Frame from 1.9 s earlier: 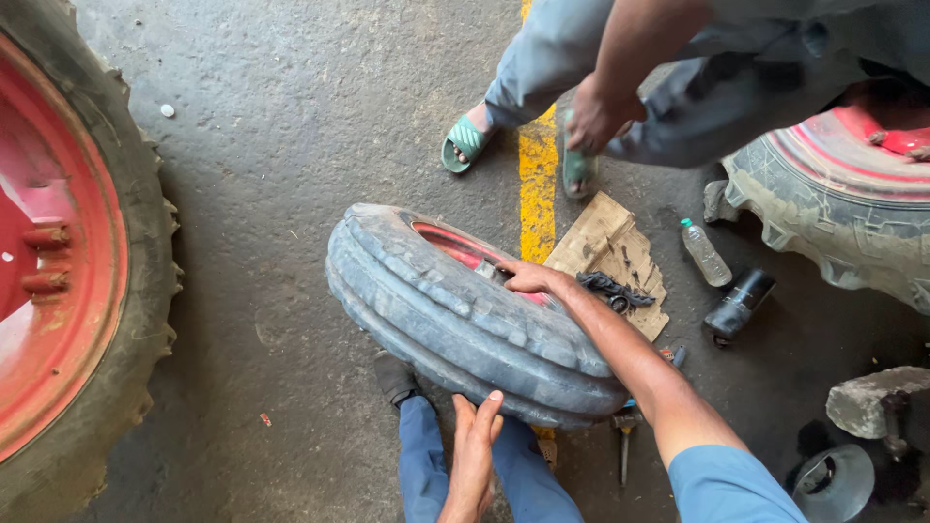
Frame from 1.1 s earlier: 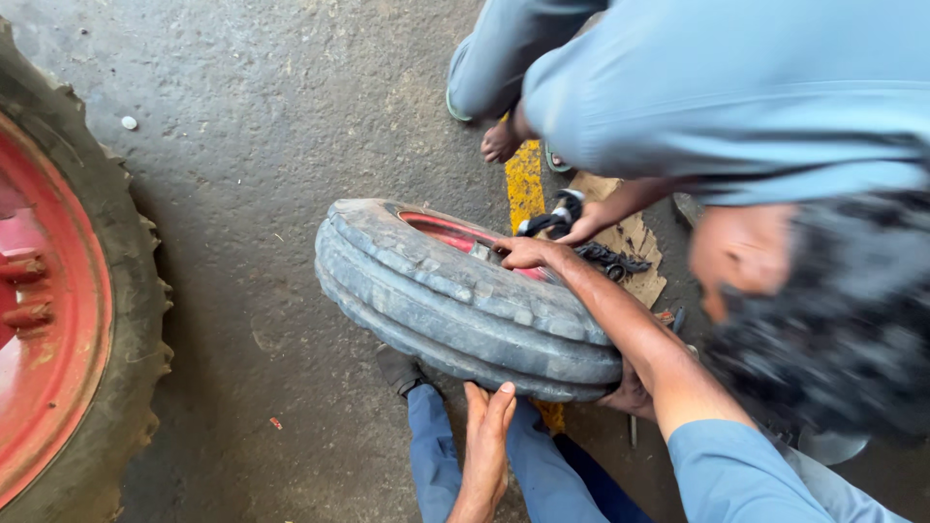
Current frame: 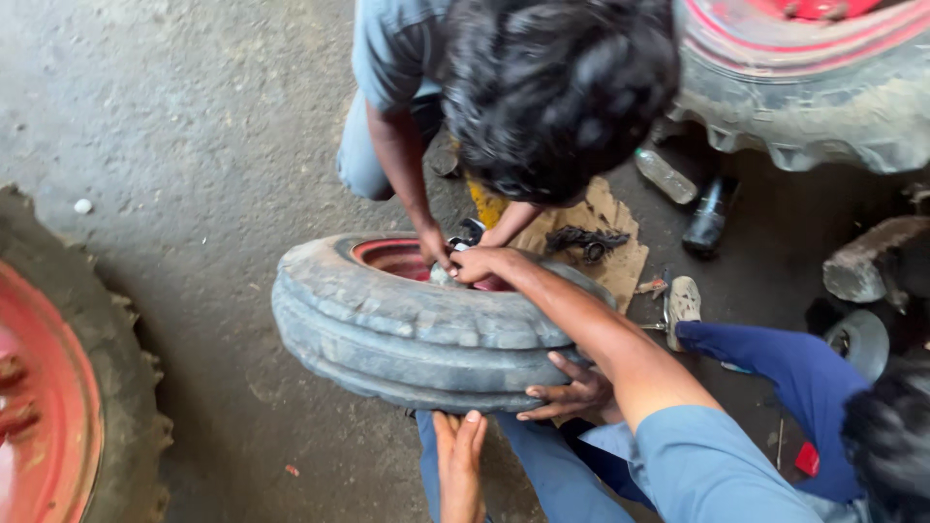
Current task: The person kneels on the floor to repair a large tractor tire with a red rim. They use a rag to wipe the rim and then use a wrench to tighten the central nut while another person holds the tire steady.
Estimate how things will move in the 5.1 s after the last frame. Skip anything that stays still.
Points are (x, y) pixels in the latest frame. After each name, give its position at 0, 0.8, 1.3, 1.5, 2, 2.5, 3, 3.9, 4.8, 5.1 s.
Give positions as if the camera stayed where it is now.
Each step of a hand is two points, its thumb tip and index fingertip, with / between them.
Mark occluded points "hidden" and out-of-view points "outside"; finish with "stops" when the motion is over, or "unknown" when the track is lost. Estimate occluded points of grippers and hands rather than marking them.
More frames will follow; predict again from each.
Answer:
ribbed tractor tire with red rim: (443, 323) (437, 321) (444, 307) (402, 476) stops
stained white rag: hidden hidden hidden hidden (474, 352) (469, 381) (447, 408) (436, 420) (403, 434) (384, 456)
left hand: (472, 414)/(439, 390) (438, 416)/(437, 414) (433, 424)/(414, 391) (430, 420)/(410, 387) (429, 440)/(413, 409) (418, 389)/(420, 370) (429, 398)/(432, 373) (419, 397)/(424, 386) (391, 427)/(402, 413) (395, 441)/(400, 434)
right hand: (451, 277)/(449, 264) (560, 313)/(546, 291) (549, 483)/(532, 477) (537, 456)/(519, 456) (483, 370)/(493, 366) (466, 379)/(473, 381) (457, 387)/(470, 367) (457, 412)/(450, 382) (391, 442)/(394, 384) (393, 442)/(392, 382)

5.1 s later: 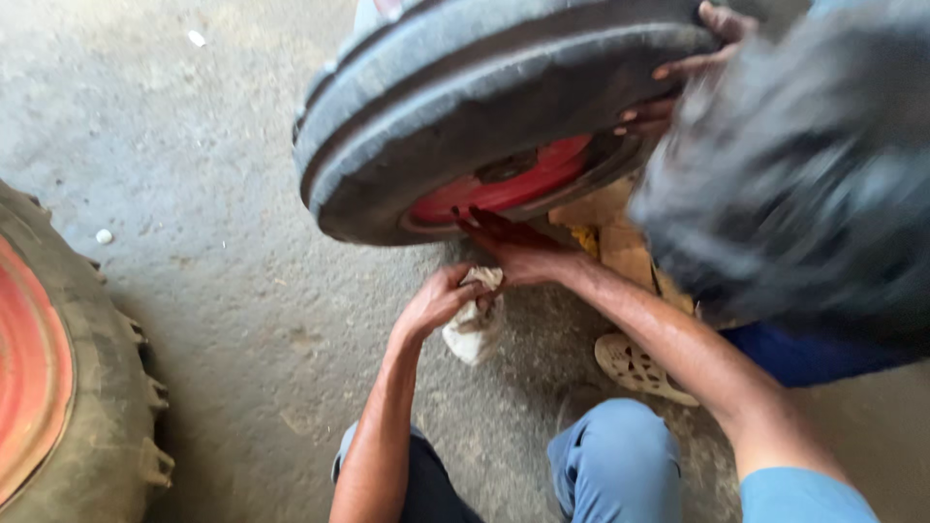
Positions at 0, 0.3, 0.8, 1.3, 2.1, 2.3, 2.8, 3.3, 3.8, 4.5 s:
ribbed tractor tire with red rim: (494, 123) (494, 123) (494, 123) (494, 123) (494, 123) (494, 123) (494, 123) (482, 136) (535, 128) (569, 110)
stained white rag: (474, 315) (476, 316) (472, 300) (461, 327) (474, 294) (460, 312) (476, 288) (495, 292) (481, 310) (481, 310)
left hand: (484, 286)/(487, 284) (484, 286)/(482, 294) (475, 283)/(475, 272) (474, 278)/(468, 282) (455, 281)/(470, 268) (451, 281)/(468, 269) (445, 277)/(453, 252) (490, 187)/(496, 147) (539, 143)/(508, 81) (558, 120)/(513, 20)
right hand: (481, 304)/(458, 211) (489, 308)/(463, 217) (471, 291)/(446, 228) (467, 303)/(443, 234) (479, 271)/(467, 221) (490, 258)/(484, 211) (487, 265)/(483, 264) (503, 244)/(494, 234) (560, 206)/(553, 190) (615, 117)/(599, 76)

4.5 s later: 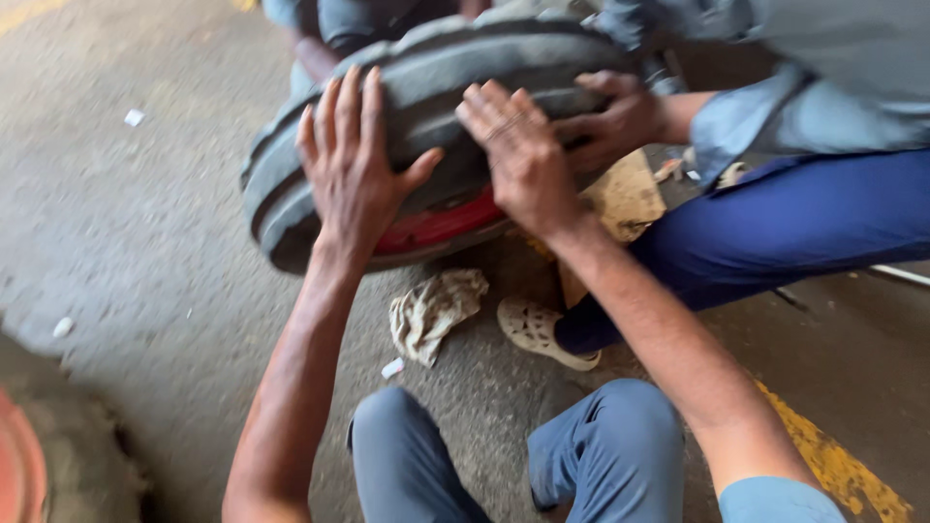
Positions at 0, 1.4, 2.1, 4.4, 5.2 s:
ribbed tractor tire with red rim: (436, 148) (426, 192) (416, 192) (470, 180) (492, 180)
left hand: (442, 153)/(370, 76) (418, 87)/(392, 43) (407, 69)/(387, 26) (377, 37)/(358, 25) (470, 128)/(418, 41)
right hand: (492, 139)/(463, 107) (460, 132)/(427, 72) (456, 114)/(424, 57) (558, 175)/(627, 145) (598, 218)/(615, 201)

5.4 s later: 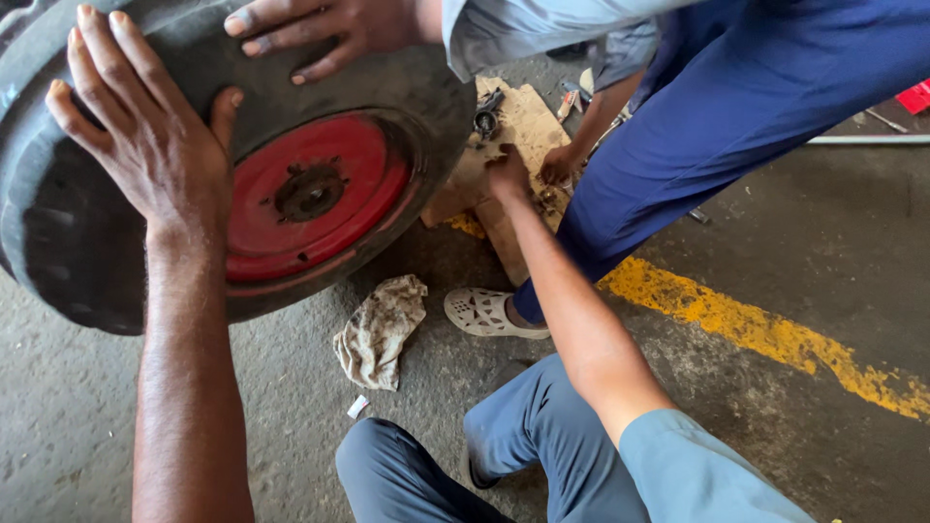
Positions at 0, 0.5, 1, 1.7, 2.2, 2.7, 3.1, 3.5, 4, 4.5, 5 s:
ribbed tractor tire with red rim: (254, 157) (244, 170) (250, 162) (251, 158) (237, 164) (234, 169) (216, 161) (205, 147) (206, 149) (199, 151) (197, 154)
left hand: (236, 116)/(113, 36) (234, 115)/(119, 45) (236, 120)/(114, 37) (251, 110)/(128, 39) (252, 113)/(131, 46) (252, 126)/(152, 57) (261, 130)/(172, 69) (267, 132)/(180, 72) (267, 127)/(183, 68) (263, 124)/(178, 62) (267, 119)/(181, 59)
right hand: (492, 162)/(501, 147) (532, 156)/(545, 146) (550, 160)/(563, 151) (560, 133)/(572, 136) (556, 139)/(534, 145) (372, 202)/(367, 194) (326, 184)/(316, 173) (346, 168)/(336, 175) (331, 169)/(317, 176) (315, 169)/(302, 175) (302, 181)/(299, 187)

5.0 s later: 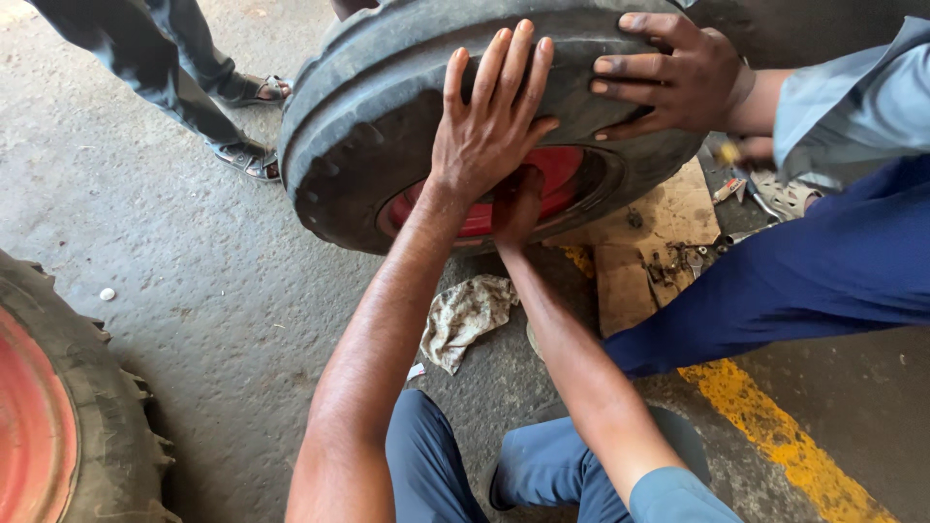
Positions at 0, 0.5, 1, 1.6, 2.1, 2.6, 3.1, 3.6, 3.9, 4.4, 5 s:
left hand: (556, 120)/(539, 51) (554, 112)/(535, 46) (554, 114)/(535, 45) (550, 115)/(533, 46) (556, 111)/(533, 42) (557, 113)/(537, 44) (561, 111)/(541, 43) (562, 112)/(544, 45) (563, 111)/(543, 42) (561, 106)/(543, 32) (557, 101)/(538, 24)
right hand: (505, 169)/(499, 173) (506, 173)/(499, 178) (496, 178)/(512, 178) (519, 168)/(518, 171) (499, 172)/(514, 171) (533, 168)/(516, 174) (501, 169)/(513, 168) (504, 168)/(497, 168) (519, 164)/(494, 186) (502, 172)/(504, 175) (495, 175)/(513, 166)

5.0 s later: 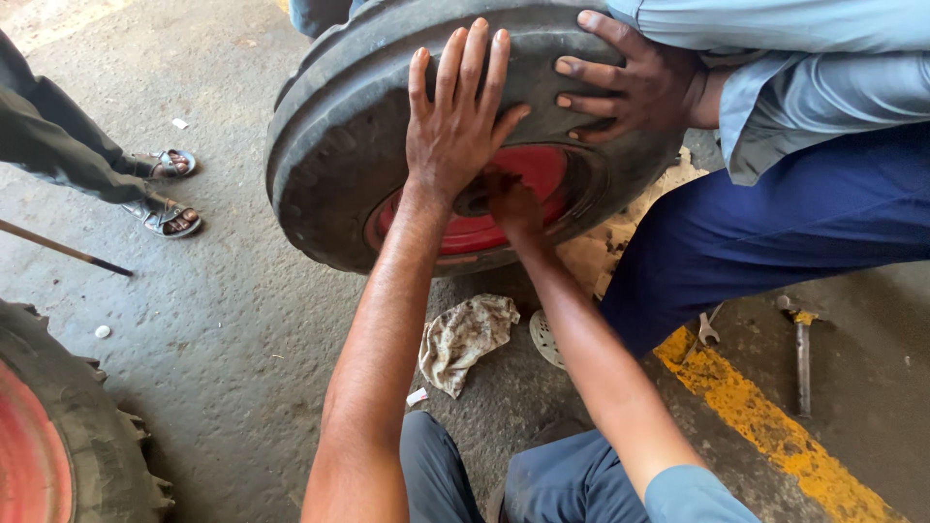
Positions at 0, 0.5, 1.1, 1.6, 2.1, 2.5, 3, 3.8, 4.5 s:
ribbed tractor tire with red rim: (474, 138) (471, 137) (468, 141) (477, 142) (480, 144) (486, 147) (491, 141) (505, 144) (493, 142)
right hand: (477, 185)/(494, 176) (472, 180)/(488, 178) (475, 187)/(493, 185) (477, 196)/(486, 184) (475, 195)/(483, 182) (479, 200)/(480, 186) (482, 191)/(488, 187) (467, 190)/(479, 174) (498, 189)/(488, 194)

